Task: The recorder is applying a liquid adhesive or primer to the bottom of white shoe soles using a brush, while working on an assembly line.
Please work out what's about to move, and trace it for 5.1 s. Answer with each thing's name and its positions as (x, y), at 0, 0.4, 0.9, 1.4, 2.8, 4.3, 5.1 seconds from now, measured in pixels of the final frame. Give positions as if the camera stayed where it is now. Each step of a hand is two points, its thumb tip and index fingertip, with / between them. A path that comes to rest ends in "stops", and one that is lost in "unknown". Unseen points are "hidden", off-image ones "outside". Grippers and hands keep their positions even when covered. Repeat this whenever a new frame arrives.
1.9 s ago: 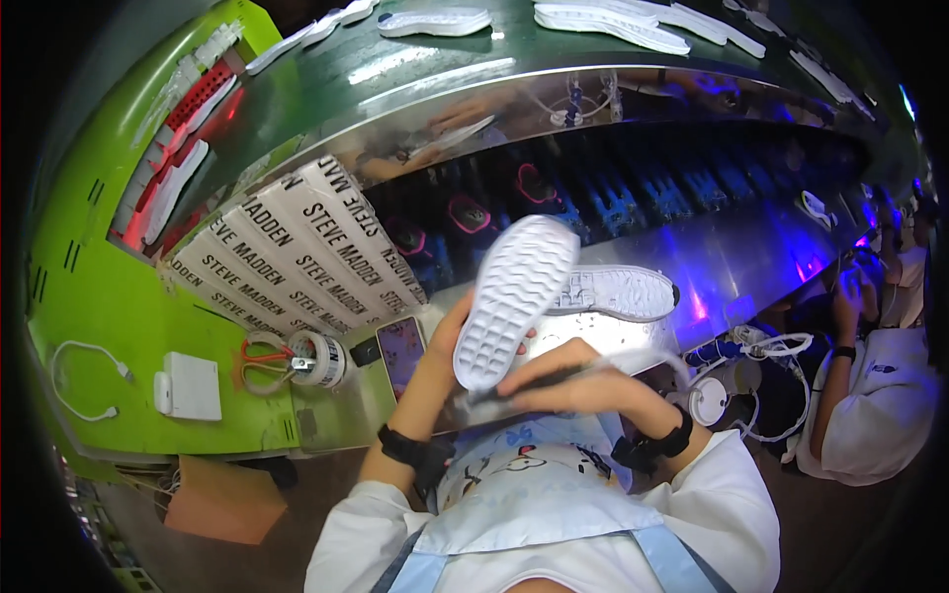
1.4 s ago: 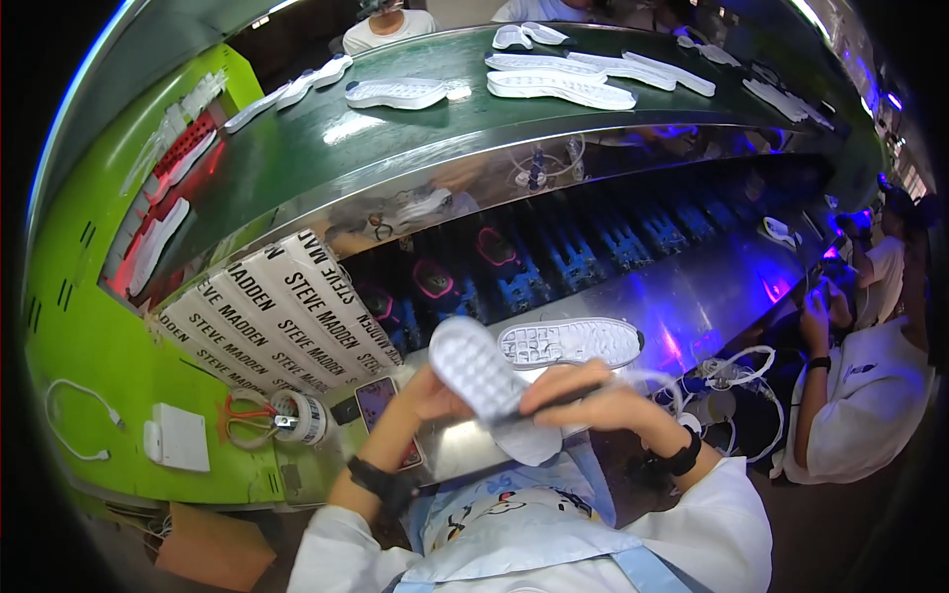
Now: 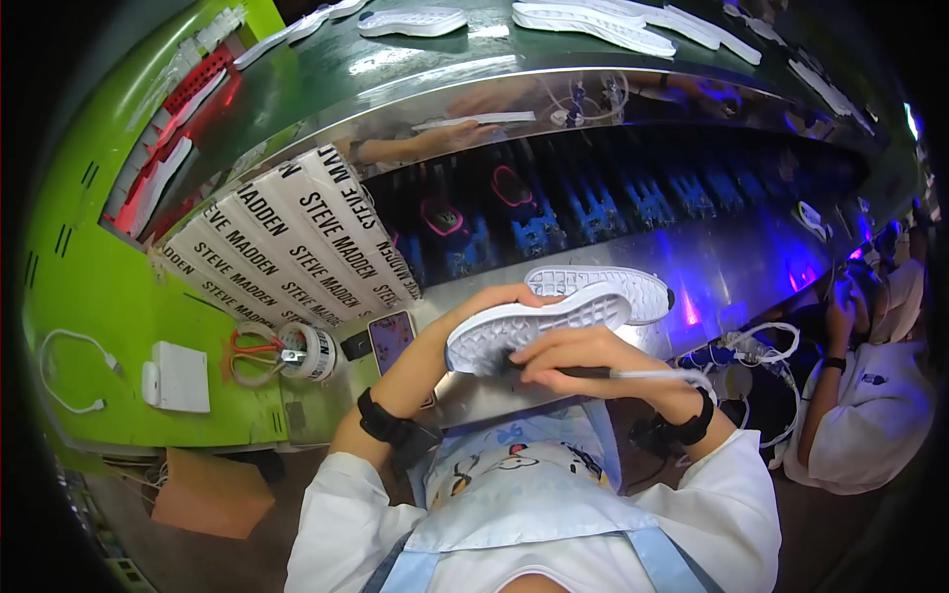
black glue brush with hose: (560, 369) (651, 322) (643, 312) (539, 328) (533, 349) (651, 311) (662, 296)
white shoe sole: (537, 325) (331, 171) (162, 185) stops
white shoe sole: (412, 22) (412, 22) (381, 34) (484, 347) (499, 325) (241, 154) (163, 183)
white shoe sole: (593, 27) (593, 27) (593, 27) (593, 27) (593, 27) (593, 27) (415, 11)
left hand: (533, 307)/(561, 308) (324, 179)/(372, 149) (375, 30)/(363, 35) (441, 345)/(484, 337) (467, 326)/(510, 307) (322, 135)/(362, 122) (388, 33)/(377, 11)
right hand: (552, 385)/(542, 371) (648, 323)/(618, 329) (639, 325)/(641, 303) (514, 381)/(502, 363) (526, 358)/(518, 334) (658, 309)/(631, 308) (657, 310)/(658, 285)

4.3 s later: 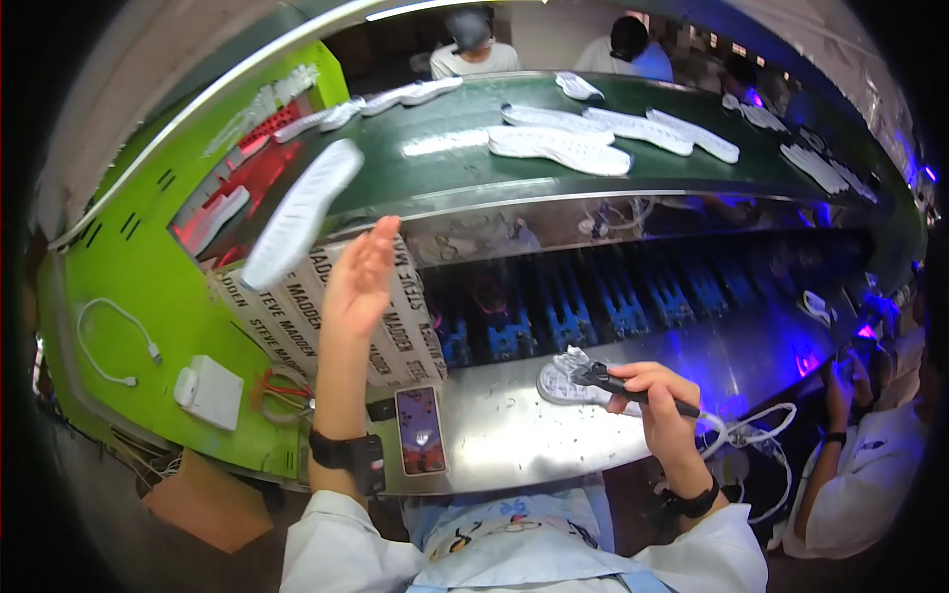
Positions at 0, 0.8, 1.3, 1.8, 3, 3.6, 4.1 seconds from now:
black glue brush with hose: (638, 393) (655, 384) (547, 426) (495, 468) (509, 466) (547, 464) (598, 408)
white shoe sole: (301, 215) (225, 218) stops
white shoe sole: (559, 148) (471, 140) (500, 425) (461, 384) (503, 378) (542, 409) (434, 279)
left hand: (383, 222)/(416, 217) (444, 142)/(436, 118) (494, 405)/(529, 404) (443, 386)/(485, 382) (467, 381)/(515, 367) (528, 390)/(548, 407) (429, 282)/(470, 268)
right hand: (644, 391)/(621, 391) (650, 397)/(652, 375) (528, 435)/(522, 414) (494, 476)/(476, 467) (504, 457)/(495, 460) (536, 467)/(529, 463) (617, 410)/(598, 414)

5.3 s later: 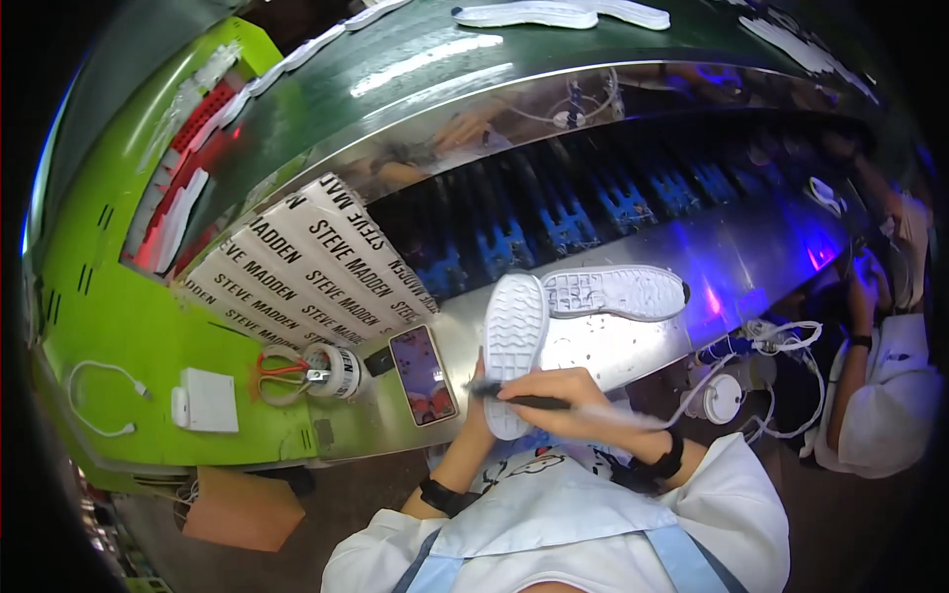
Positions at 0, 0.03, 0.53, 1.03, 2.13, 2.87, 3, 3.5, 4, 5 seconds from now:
black glue brush with hose: (526, 397) (533, 389) (536, 385) (587, 332) (564, 375) (646, 307) (630, 316) (671, 291) (660, 287) (663, 288)
white shoe sole: (513, 353) (512, 350) (519, 316) (504, 326) (552, 320) (221, 172) (155, 220) (155, 220) (169, 208) (181, 214)
white shoe sole: (526, 15) (526, 15) (526, 15) (526, 15) (526, 15) (526, 15) (526, 15) (526, 15) (526, 15) (356, 52)
left hand: (478, 349)/(522, 340) (476, 347)/(520, 338) (478, 302)/(523, 304) (481, 323)/(518, 305) (525, 303)/(556, 321) (278, 172)/(303, 135) (414, 41)/(432, 23) (280, 84)/(278, 97) (142, 246)/(126, 247) (339, 67)/(336, 74)
right hand: (534, 381)/(525, 366) (528, 400)/(516, 385) (530, 403)/(511, 393) (582, 353)/(568, 333) (548, 386)/(539, 379) (652, 302)/(627, 310) (638, 303)/(611, 312) (666, 301)/(672, 276) (641, 295)/(638, 272) (668, 295)/(664, 275)

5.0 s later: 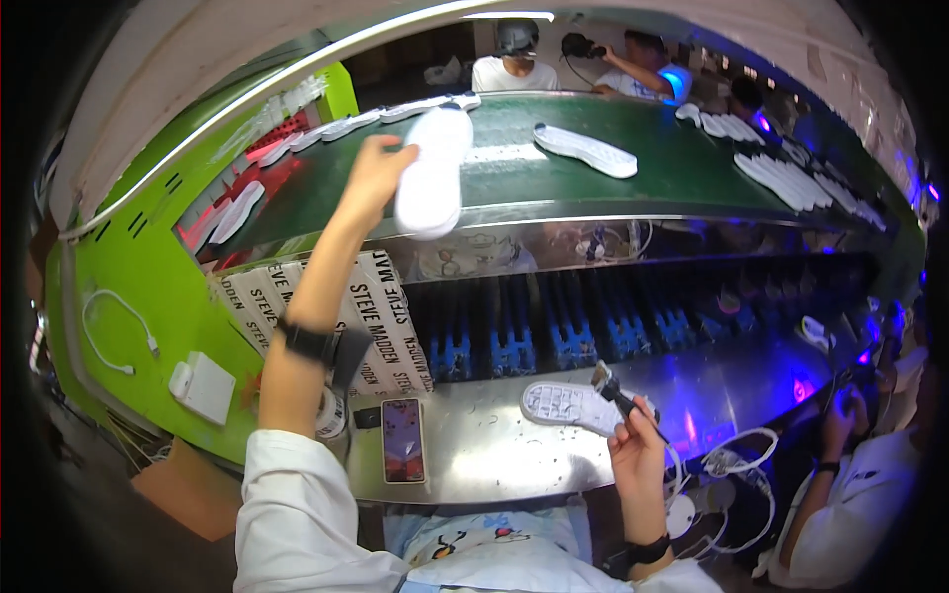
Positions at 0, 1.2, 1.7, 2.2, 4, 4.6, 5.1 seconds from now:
black glue brush with hose: (629, 408) (503, 492) (536, 440) (510, 466) (631, 427) (513, 465) (494, 490)
white shoe sole: (433, 170) (512, 460) (489, 429) (486, 405) (226, 220) stops
white shoe sole: (586, 150) (586, 150) (586, 150) hidden (485, 155) (491, 443) (492, 412)
left hand: (404, 156)/(400, 159) (514, 432)/(526, 448) (463, 426)/(506, 415) (462, 400)/(516, 401) (470, 152)/(470, 146) (454, 431)/(499, 430) (455, 398)/(501, 407)
right hand: (632, 413)/(632, 397) (502, 500)/(485, 490) (520, 443)/(515, 425) (494, 481)/(484, 480) (624, 437)/(629, 418) (498, 472)/(492, 454) (492, 504)/(477, 494)

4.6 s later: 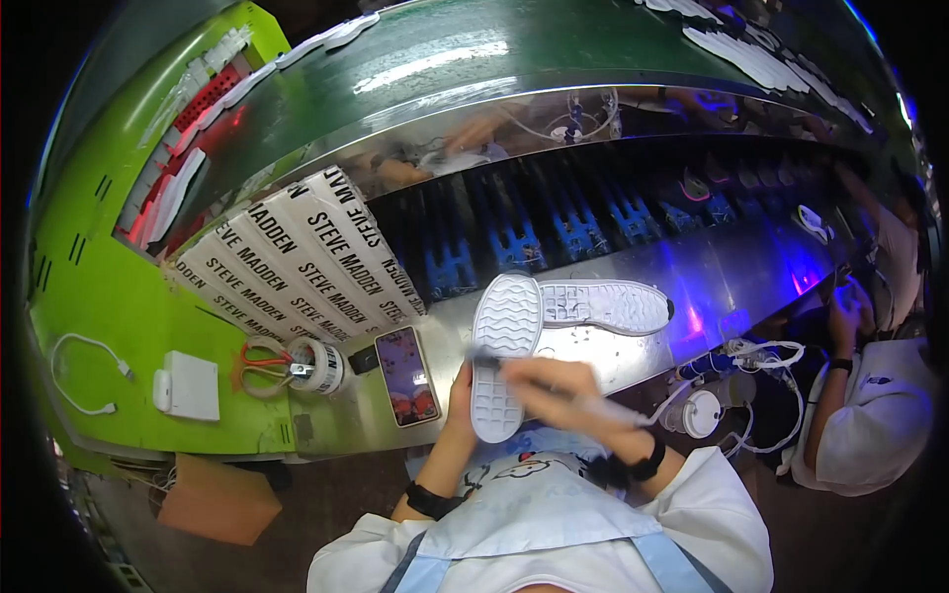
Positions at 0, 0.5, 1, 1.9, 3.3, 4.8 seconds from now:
black glue brush with hose: (534, 380) (517, 412) (583, 372) (540, 378) (616, 334) (604, 327)
white shoe sole: (503, 356) (496, 321) (505, 361) (507, 301) (190, 166) hidden
left hand: (460, 350)/(508, 339) (454, 313)/(506, 314) (482, 317)/(520, 339) (471, 297)/(529, 291) (230, 169)/(253, 144) (281, 553)/(251, 544)
right hand: (518, 391)/(507, 370) (518, 429)/(500, 419) (582, 390)/(565, 377) (527, 392)/(521, 400) (636, 318)/(606, 323) (593, 325)/(597, 315)

